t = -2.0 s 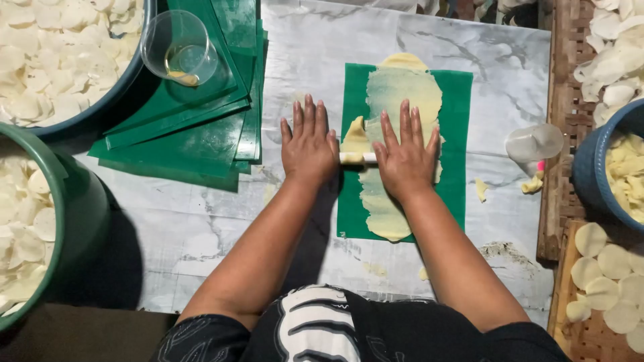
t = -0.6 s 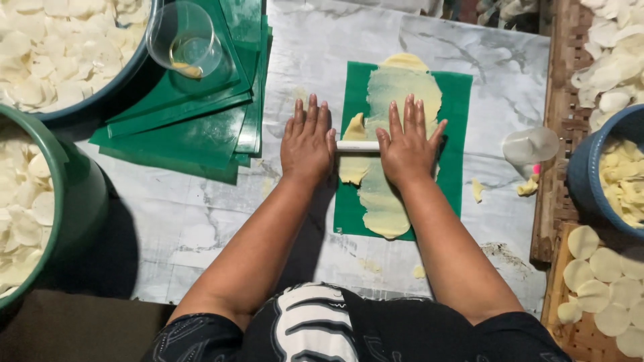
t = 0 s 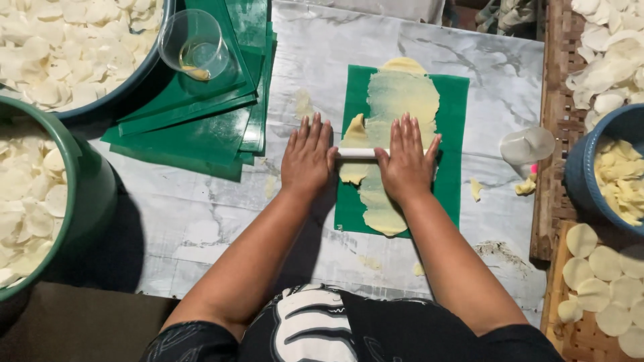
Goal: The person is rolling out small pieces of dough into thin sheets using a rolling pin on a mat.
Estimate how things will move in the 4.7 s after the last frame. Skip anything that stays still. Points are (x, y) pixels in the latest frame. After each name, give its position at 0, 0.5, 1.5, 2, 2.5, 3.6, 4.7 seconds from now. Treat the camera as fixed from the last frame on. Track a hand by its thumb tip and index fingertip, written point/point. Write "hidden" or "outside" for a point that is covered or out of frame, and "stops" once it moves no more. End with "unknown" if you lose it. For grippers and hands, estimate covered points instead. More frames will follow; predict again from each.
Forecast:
white rolling pin: (359, 153) (360, 159) (355, 176) (353, 189) (355, 210) (369, 207) (362, 219)
small yellow dough scrap: (475, 189) (475, 189) (475, 189) (475, 189) (475, 189) (475, 189) (351, 179)
left hand: (337, 148)/(327, 122) (336, 159)/(329, 131) (331, 155)/(322, 132) (328, 172)/(318, 145) (326, 217)/(325, 191) (328, 211)/(331, 186) (317, 219)/(326, 205)
right hand: (376, 149)/(396, 122) (376, 163)/(385, 133) (375, 163)/(386, 142) (370, 170)/(379, 143) (379, 220)/(383, 194) (446, 200)/(445, 184) (354, 182)/(356, 179)

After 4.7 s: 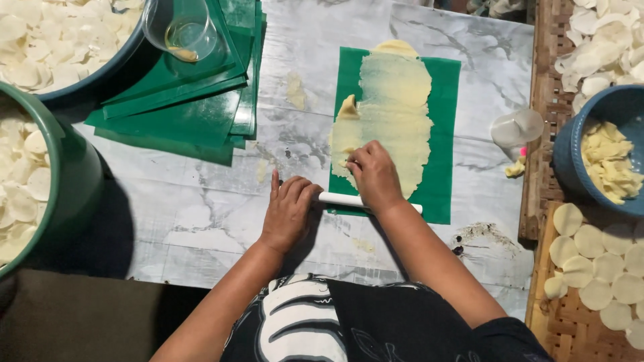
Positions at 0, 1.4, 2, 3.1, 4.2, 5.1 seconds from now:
white rolling pin: (357, 202) (352, 137) (354, 104) (352, 105) (350, 102) (351, 108)
left hand: (312, 202)/(321, 188) (324, 97)/(309, 69) (331, 87)/(326, 64) (328, 99)/(318, 72) (323, 73)/(310, 49) (326, 86)/(317, 54)
right hand: (349, 165)/(352, 161) (367, 100)/(385, 74) (379, 118)/(378, 97) (362, 113)/(380, 87) (360, 78)/(370, 63) (366, 90)/(380, 65)

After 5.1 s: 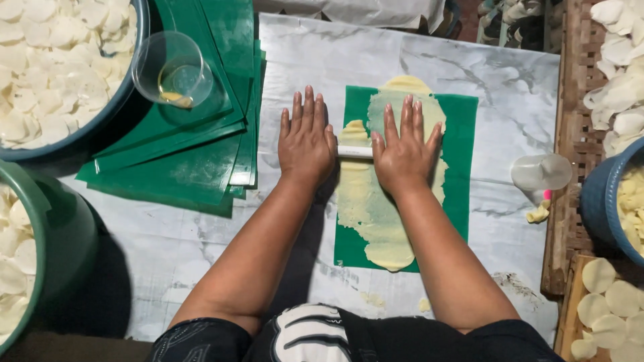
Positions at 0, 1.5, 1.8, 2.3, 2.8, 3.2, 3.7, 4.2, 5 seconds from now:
white rolling pin: (357, 152) (360, 180) (359, 184) (356, 202) (356, 201) (358, 202) (356, 222) (356, 240) (356, 196)
left hand: (329, 129)/(319, 95) (330, 138)/(316, 108) (328, 151)/(316, 121) (324, 195)/(314, 166) (324, 186)/(314, 155) (329, 163)/(315, 133) (328, 208)/(319, 178) (326, 245)/(319, 213) (323, 158)/(309, 127)
right hand: (374, 133)/(388, 105) (391, 147)/(405, 121) (387, 161)/(400, 133) (385, 200)/(400, 171) (388, 192)/(400, 163) (386, 166)/(401, 141) (384, 213)/(399, 186) (381, 249)/(401, 218) (377, 163)/(397, 134)

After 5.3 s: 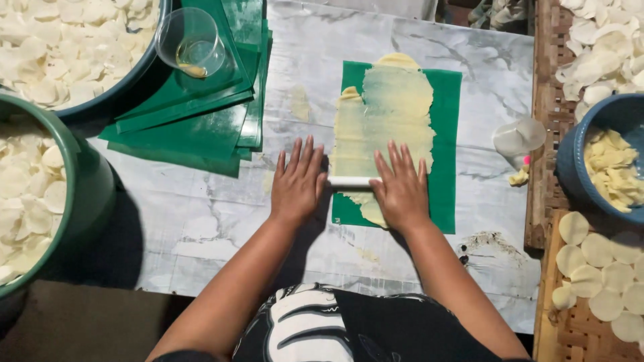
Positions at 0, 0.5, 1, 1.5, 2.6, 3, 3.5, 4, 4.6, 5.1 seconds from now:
white rolling pin: (351, 182) (361, 138) (360, 91) (355, 110) (356, 78) (351, 95) (361, 150) (366, 187) (372, 227) (378, 227)
left hand: (327, 174)/(321, 147) (333, 140)/(328, 112) (333, 41)/(322, 19) (329, 86)/(321, 59) (331, 20)/outside (326, 69)/(316, 45) (323, 147)/(329, 139) (342, 155)/(332, 126) (338, 231)/(344, 207) (340, 234)/(341, 218)
right hand: (370, 180)/(376, 153) (371, 153)/(389, 121) (379, 40)/(396, 21) (372, 94)/(386, 69) (376, 24)/(385, 10) (369, 79)/(379, 57) (401, 158)/(393, 143) (389, 164)/(395, 140) (395, 246)/(404, 218) outside

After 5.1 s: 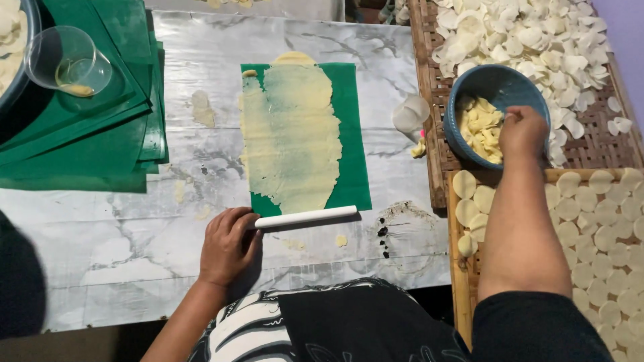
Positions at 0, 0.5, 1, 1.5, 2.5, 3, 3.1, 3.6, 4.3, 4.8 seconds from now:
white rolling pin: (295, 218) (298, 217) (302, 224) (272, 217) (267, 189) (268, 185) (274, 181) (273, 197) (273, 198) (277, 212)
pinch of yellow dough: hidden (485, 97) (355, 153) (264, 188) hidden hidden hidden hidden hidden hidden
left hand: (258, 232)/(257, 216) (259, 232)/(258, 215) (255, 232)/(259, 219) (236, 226)/(238, 214) (235, 178)/(225, 155) (233, 175)/(218, 150) (231, 155)/(215, 127) (238, 185)/(225, 159) (235, 191)/(224, 165) (242, 224)/(245, 209)
right hand: (514, 117)/(509, 110) (490, 104)/(486, 104) (362, 156)/(363, 145) (273, 201)/(273, 183) (281, 190)/(288, 161) (283, 176)/(292, 154) (293, 153)/(301, 130) (297, 188)/(303, 161) (295, 191)/(301, 163) (310, 214)/(298, 198)

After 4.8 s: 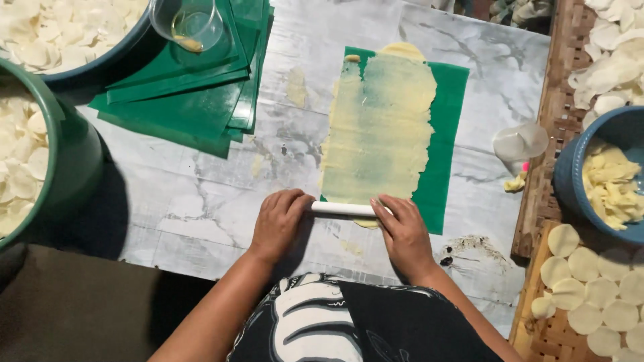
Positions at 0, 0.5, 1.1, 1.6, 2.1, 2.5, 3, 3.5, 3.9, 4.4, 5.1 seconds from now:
white rolling pin: (343, 209) (356, 145) (362, 108) (362, 110) (355, 83) (353, 77) (356, 105) (351, 104) (361, 69) stops
left hand: (305, 211)/(312, 197) (329, 119)/(319, 93) (332, 73)/(352, 44) (329, 66)/(339, 44) (328, 31)/(317, 10) (328, 21)/outside (337, 76)/(337, 49) (357, 76)/(357, 76) (336, 47)/(335, 29) (335, 43)/(329, 15) (336, 49)/(331, 20)
right hand: (377, 221)/(370, 202) (372, 143)/(398, 114) (393, 82)/(396, 66) (373, 119)/(373, 103) (367, 66)/(384, 43) (366, 55)/(386, 26) (376, 115)/(368, 99) (376, 115)/(371, 97) (377, 78)/(374, 57) (368, 61)/(384, 38) (369, 73)/(386, 42)

